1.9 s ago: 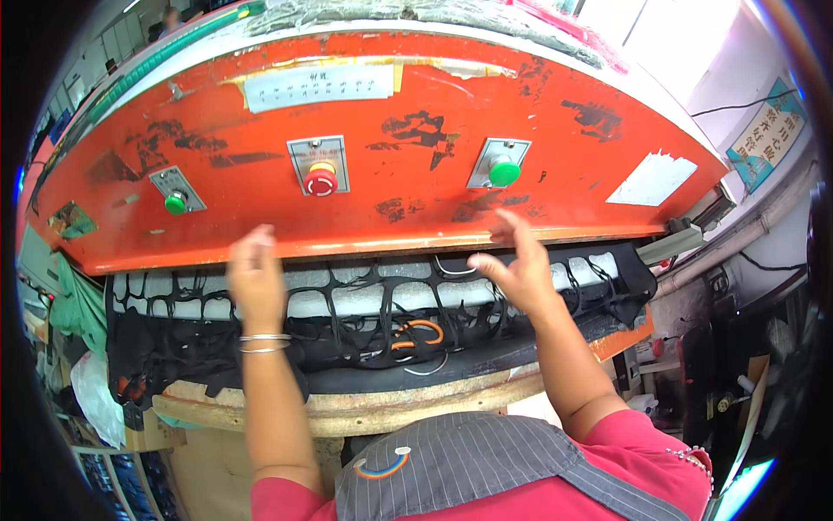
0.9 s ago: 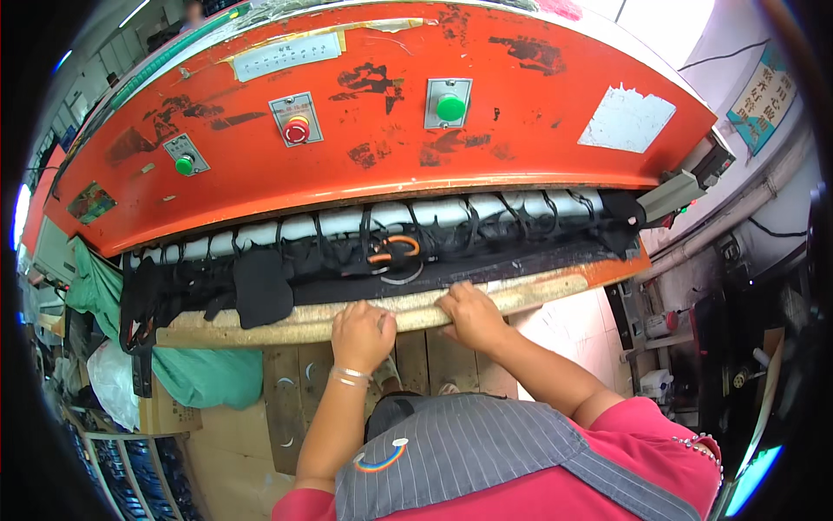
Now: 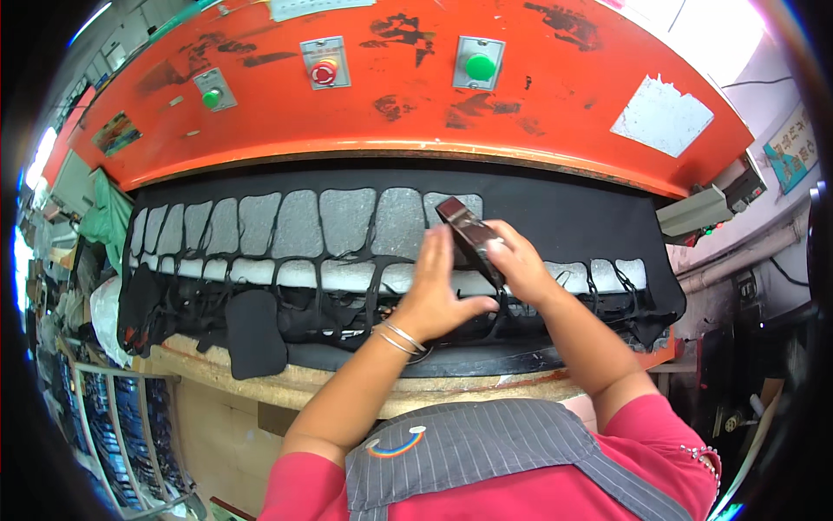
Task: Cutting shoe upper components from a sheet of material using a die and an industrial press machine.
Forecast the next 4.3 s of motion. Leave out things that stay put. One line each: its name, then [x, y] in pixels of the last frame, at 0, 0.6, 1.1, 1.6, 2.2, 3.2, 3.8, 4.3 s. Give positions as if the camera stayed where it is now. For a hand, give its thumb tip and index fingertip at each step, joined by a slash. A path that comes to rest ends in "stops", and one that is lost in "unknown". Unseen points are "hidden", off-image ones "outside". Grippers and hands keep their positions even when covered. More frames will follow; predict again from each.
metal cutting die: [471, 241] [547, 224] [543, 205] [513, 207] [512, 214] hidden hidden [509, 181]
wood-edged sliding cutting board: [391, 365] [391, 365] [391, 365] [391, 365] [391, 365] [391, 365] [432, 218] [426, 291]
black fabric sheet with cutouts: [380, 262] [380, 262] [380, 262] [380, 262] [380, 262] [380, 262] [432, 182] [427, 212]
stack of black cut fabric pieces: hidden [284, 325] [266, 320] stops
left hand: [491, 311]/[440, 227] [279, 304]/[277, 311] [429, 242]/[423, 230] [477, 248]/[479, 228] [478, 251]/[478, 227] [210, 134]/[183, 134] [409, 245]/[400, 237] [421, 295]/[410, 295]
right hand: [481, 248]/[474, 233] [567, 184]/[562, 180] [542, 247]/[551, 215] [518, 253]/[529, 221] [517, 248]/[528, 216] [470, 126]/[496, 121] [485, 263]/[496, 235] [496, 291]/[495, 271]

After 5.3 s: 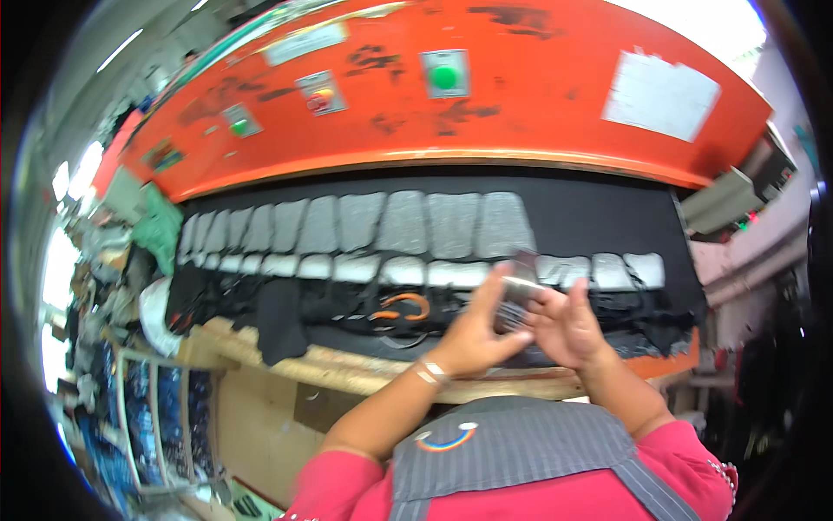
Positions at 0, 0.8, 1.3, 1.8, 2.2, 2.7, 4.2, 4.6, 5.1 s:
metal cutting die: [518, 293] [560, 194] [556, 200] [557, 198] hidden hidden [560, 162] [581, 236] [603, 255]
stack of black cut fabric pieces: [512, 305] [297, 304] [306, 297] stops
stack of black cut fabric pieces: hidden hidden hidden hidden hidden hidden hidden [557, 234] [593, 257]
left hand: [523, 335]/[513, 278] [278, 277]/[255, 256] [539, 251]/[536, 224] [541, 249]/[534, 215] [274, 155]/[246, 156] [347, 200]/[347, 195] [534, 268]/[523, 225] [574, 257]/[523, 201] [521, 302]/[527, 287]
right hand: [570, 281]/[520, 283] [560, 239]/[547, 202] [554, 247]/[569, 203] [557, 239]/[570, 197] [487, 136]/[508, 105] [462, 228]/[474, 207] [552, 195]/[557, 176] [594, 226]/[579, 229] [621, 252]/[605, 242]

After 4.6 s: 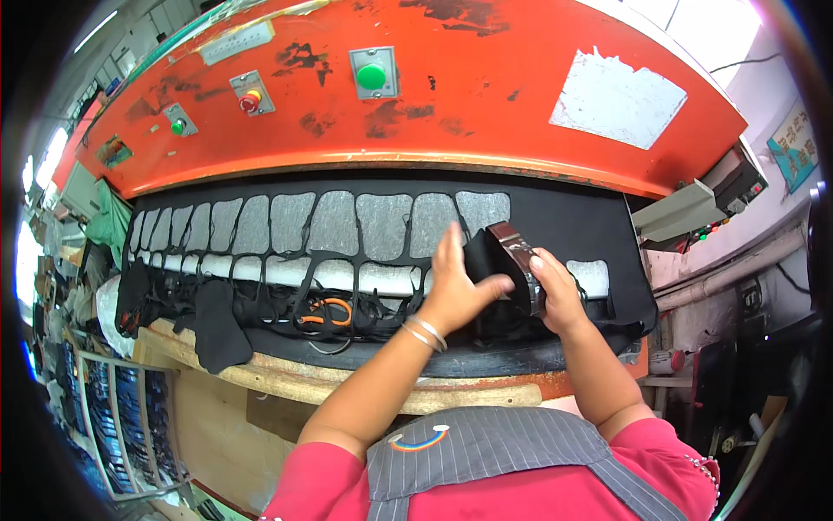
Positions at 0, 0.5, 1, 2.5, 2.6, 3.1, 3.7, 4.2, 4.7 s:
metal cutting die: [517, 267] [541, 288] [507, 343] [561, 222] [557, 220] [563, 229] stops
stack of black cut fabric pieces: [489, 264] [528, 290] [458, 336] [211, 310] [216, 319] [345, 346] [424, 318] [416, 330] [273, 322]
left hand: [509, 289]/[452, 226] [450, 338]/[455, 322] [413, 359]/[422, 338] [193, 304]/[188, 294] [201, 314]/[198, 304] [322, 354]/[318, 335] [377, 329]/[381, 319] [382, 345]/[392, 326] [243, 316]/[252, 308]
right hand: [531, 257]/[514, 259] [563, 285]/[545, 273] [520, 308]/[487, 309] [583, 271]/[586, 234] [582, 271]/[586, 234] [418, 376]/[400, 327] [482, 306]/[476, 319] [405, 365]/[404, 356] [593, 283]/[592, 233]

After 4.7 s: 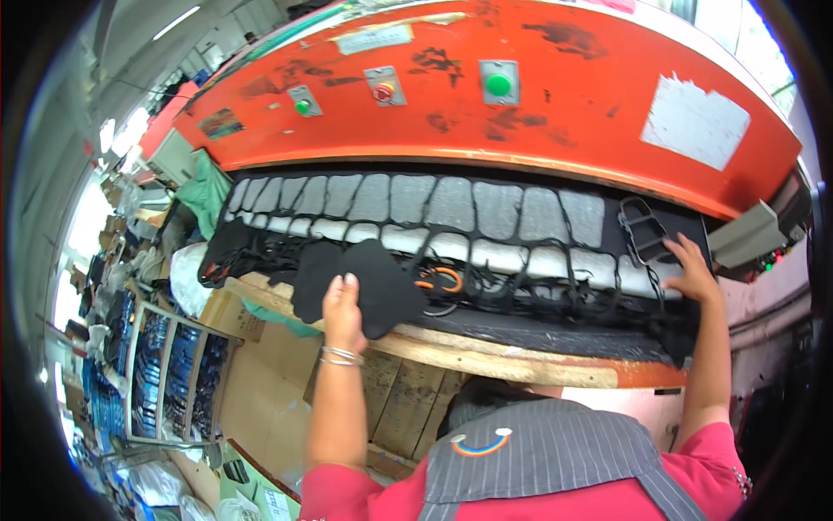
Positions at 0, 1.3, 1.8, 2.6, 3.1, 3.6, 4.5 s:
metal cutting die: [643, 231] [622, 214] [620, 211] hidden hidden [622, 220] [617, 295]
wood-edged sliding cutting board: [449, 326] [449, 326] [449, 326] [449, 326] [494, 275] [460, 349] [460, 349]
black fabric sheet with cutouts: [433, 232] [433, 232] [433, 232] [433, 232] [503, 226] [498, 259] [498, 259]
stack of black cut fabric pieces: [377, 287] [332, 292] stops
left hand: [352, 275]/[361, 270] [588, 268]/[591, 260] [591, 264]/[593, 253] [299, 147]/[288, 130] [508, 282]/[503, 283] [566, 298]/[563, 294] [626, 306]/[625, 293]
right hand: [666, 290]/[668, 242] [626, 254]/[638, 248] [625, 251]/[637, 242] [489, 139]/[506, 135] [540, 313]/[548, 291] [603, 252]/[608, 243] [647, 335]/[632, 314]

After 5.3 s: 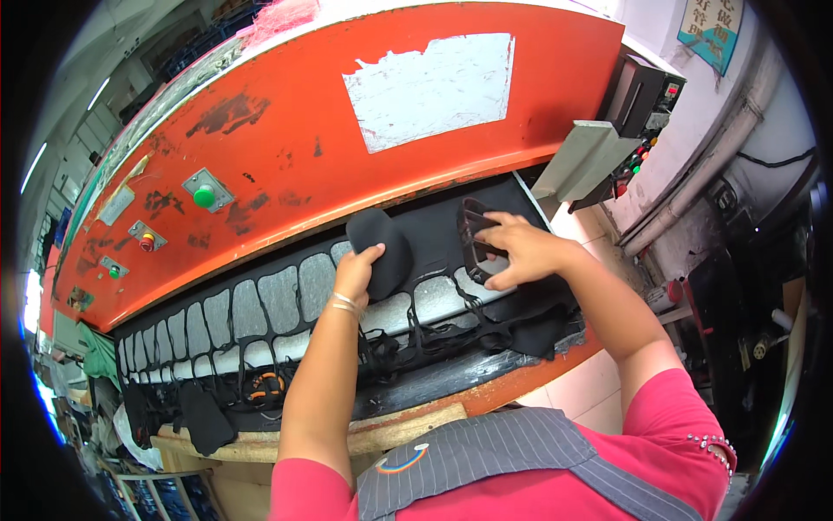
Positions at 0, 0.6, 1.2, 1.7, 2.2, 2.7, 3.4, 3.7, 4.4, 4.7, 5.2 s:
metal cutting die: [482, 241] [468, 225] [470, 223] [455, 223] [461, 223] [456, 216] [448, 206] [444, 201] [459, 239] stops
wood-edged sliding cutting board: [351, 414] [351, 414] [351, 414] [351, 414] [351, 414] [351, 414] [327, 348] [327, 362] [361, 431] stops
black fabric sheet with cutouts: [325, 326] [325, 326] [325, 326] [325, 326] [325, 326] [325, 326] [305, 289] [313, 287] [342, 331] stops
stack of black cut fabric pieces: [380, 251] [415, 237] [217, 371] [213, 412] [204, 406] [208, 431] stops
left hand: [380, 244]/[383, 242] [407, 246]/[404, 229] [206, 371]/[201, 362] [201, 404]/[184, 407] [205, 399]/[182, 397] [122, 292]/[113, 305] [317, 368]/[316, 365] [328, 379]/[324, 387] [447, 338]/[433, 303] stops
right hand: [493, 287]/[496, 255] [482, 272]/[481, 224] [488, 270]/[486, 223] [469, 270]/[469, 222] [472, 264]/[472, 212] [211, 264]/[214, 222] [386, 381]/[381, 352] [397, 392]/[394, 372] [450, 282]/[456, 257] [450, 277]/[458, 258] [481, 291]/[466, 259]

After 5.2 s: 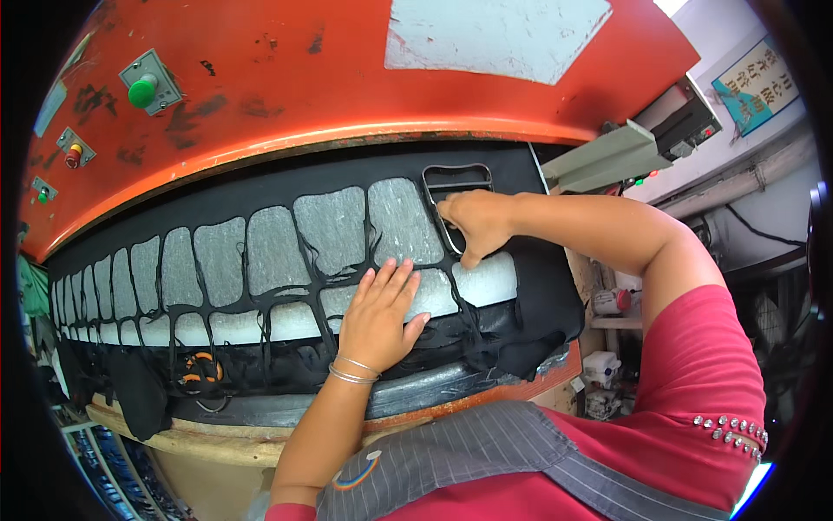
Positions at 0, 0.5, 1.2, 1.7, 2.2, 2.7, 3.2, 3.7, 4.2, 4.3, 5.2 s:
metal cutting die: [459, 203] [464, 203] [466, 193] [509, 271] [471, 286] [505, 224] [507, 195] stops
stack of black cut fabric pieces: hidden hidden [442, 211] [453, 187] [460, 213] [249, 351] [256, 352] stops
left hand: [423, 316]/[415, 274] [427, 317]/[417, 275] [432, 211]/[407, 194] [440, 195]/[418, 180] [449, 214]/[441, 200] [229, 349]/[203, 325] [435, 264]/[431, 245] [478, 274]/[483, 255] [479, 274]/[484, 255] [479, 275]/[484, 258] [487, 275]/[483, 257]
right hand: [469, 265]/[457, 223] [478, 256]/[461, 222] [466, 249]/[454, 211] [470, 277]/[485, 262] [477, 257]/[468, 247] [532, 219]/[535, 215] [524, 195]/[529, 193] [530, 244]/[537, 227] [530, 237]/[537, 230] stops

